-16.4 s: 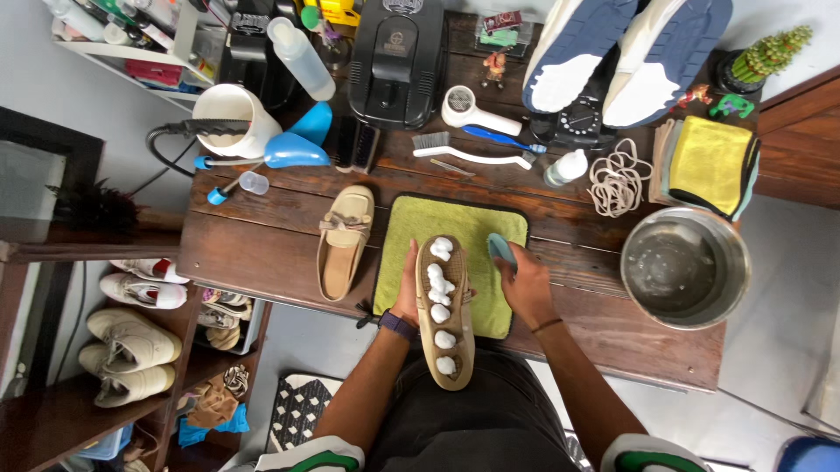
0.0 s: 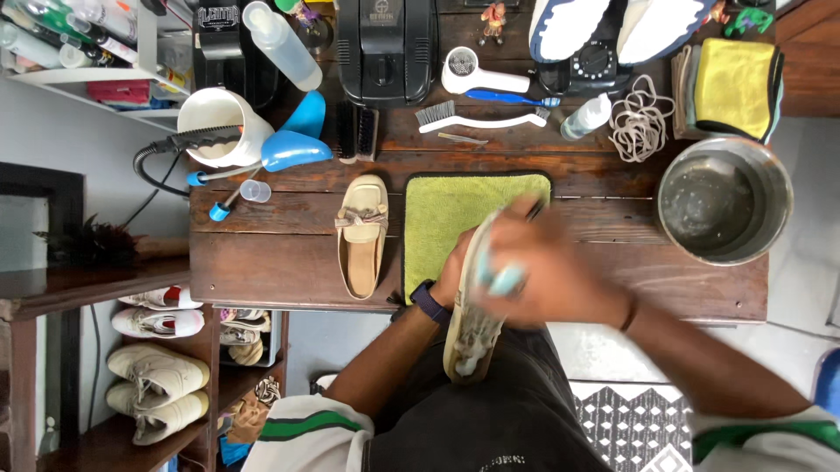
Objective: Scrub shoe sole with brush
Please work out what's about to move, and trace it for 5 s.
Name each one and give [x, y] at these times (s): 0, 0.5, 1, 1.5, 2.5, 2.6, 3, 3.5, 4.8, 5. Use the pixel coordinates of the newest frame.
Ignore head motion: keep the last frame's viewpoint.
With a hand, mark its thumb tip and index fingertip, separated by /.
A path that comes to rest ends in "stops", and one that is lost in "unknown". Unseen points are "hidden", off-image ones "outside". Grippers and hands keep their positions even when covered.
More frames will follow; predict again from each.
beige loafer with bow: [472, 299] [470, 289] [483, 289] [491, 278] [502, 215] [505, 217] [486, 227] [488, 221] [487, 235] [491, 230]
teal scrub brush: [493, 271] [486, 283] [518, 244] [512, 268] [514, 241] [520, 228] [510, 212] [479, 282] [489, 280] [474, 293]
left hand: [493, 240]/[510, 241] [490, 241]/[507, 242] [477, 241]/[506, 248] [457, 282]/[506, 296] [477, 232]/[507, 228] [479, 224]/[515, 226] [469, 216]/[504, 226] [464, 219]/[489, 218] [470, 228]/[499, 233] [466, 226]/[496, 231]
right hand: [471, 293]/[499, 279] [467, 305]/[489, 295] [494, 260]/[527, 257] [488, 283]/[529, 287] [496, 252]/[523, 249] [501, 239]/[529, 234] [483, 224]/[509, 223] [472, 278]/[487, 289] [484, 278]/[498, 293] [472, 287]/[486, 306]

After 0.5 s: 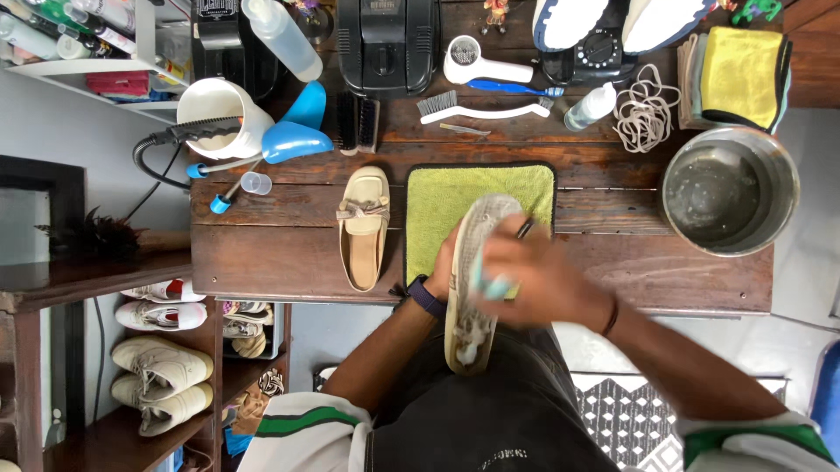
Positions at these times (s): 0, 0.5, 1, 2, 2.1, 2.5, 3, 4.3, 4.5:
beige loafer with bow: [472, 283] [485, 283] [494, 272] [505, 209] [508, 211] [488, 221] [490, 216] [490, 230] [493, 225]
teal scrub brush: [488, 277] [521, 238] [515, 261] [517, 234] [523, 221] [513, 206] [481, 276] [492, 274] [476, 287]
left hand: [492, 235]/[509, 236] [480, 235]/[509, 242] [459, 276]/[509, 290] [480, 225]/[510, 222] [481, 217]/[518, 220] [471, 210]/[506, 220] [466, 213]/[492, 212] [472, 222]/[502, 227] [469, 220]/[498, 225]
right hand: [469, 299]/[491, 289] [497, 254]/[530, 250] [491, 277]/[532, 280] [498, 245]/[527, 242] [504, 232]/[533, 227] [486, 217]/[512, 216] [474, 272]/[490, 283] [486, 271]/[501, 287] [474, 281]/[489, 300]

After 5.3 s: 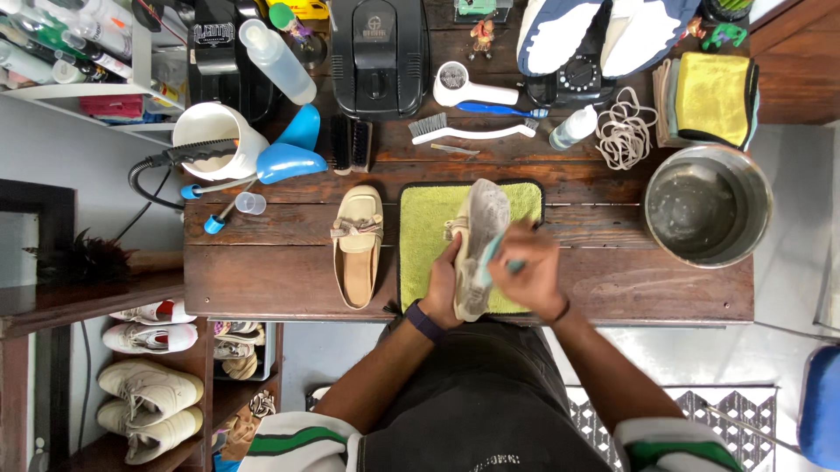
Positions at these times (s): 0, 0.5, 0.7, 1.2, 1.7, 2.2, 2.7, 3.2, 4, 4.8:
beige loafer with bow: [479, 246] [482, 243] [482, 247] [488, 239] [487, 246] [484, 246] [493, 239] [476, 228] [458, 239] [462, 230]
teal scrub brush: [493, 257] [467, 310] [496, 252] [471, 306] [493, 266] [494, 280] [475, 311] [513, 272] [500, 303] [487, 321]
left hand: [462, 236]/[491, 238] [465, 237]/[493, 241] [471, 234]/[501, 240] [466, 239]/[493, 244] [476, 240]/[503, 245] [472, 238]/[495, 235] [472, 239]/[493, 235] [453, 242]/[459, 221] [439, 278]/[435, 243] [444, 276]/[447, 241]
right hand: [489, 263]/[503, 281] [469, 300]/[485, 322] [487, 262]/[497, 284] [469, 304]/[482, 322] [481, 282]/[494, 299] [492, 287]/[501, 304] [478, 313]/[491, 331] [510, 274]/[524, 301] [505, 291]/[526, 322] [493, 308]/[513, 335]

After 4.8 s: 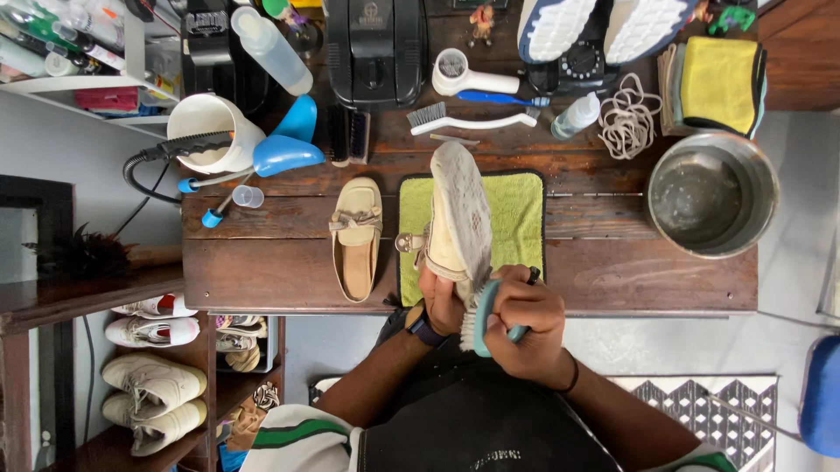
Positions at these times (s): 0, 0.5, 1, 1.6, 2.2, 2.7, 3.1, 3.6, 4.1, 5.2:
beige loafer with bow: [459, 226] [457, 225] [476, 231] [478, 243] [478, 247] [480, 248] [484, 248] [484, 258] [486, 248] [472, 284]
teal scrub brush: [484, 317] [508, 281] [497, 285] [484, 287] [485, 295] [475, 314] [472, 319] [509, 260] [478, 305] [509, 275]
left hand: [441, 272]/[445, 237] [443, 260]/[439, 222] [467, 235]/[477, 224] [475, 239]/[478, 240] [476, 245]/[477, 247] [474, 244]/[476, 246] [480, 248]/[482, 248] [482, 256]/[485, 257] [478, 247]/[483, 246] [469, 289]/[471, 297]
right hand: [490, 304]/[511, 331] [508, 281]/[523, 308] [500, 285]/[515, 306] [483, 288]/[501, 305] [485, 297]/[500, 313] [474, 314]/[492, 332] [478, 316]/[492, 336] [506, 271]/[520, 293] [481, 309]/[499, 330] [505, 282]/[525, 305]

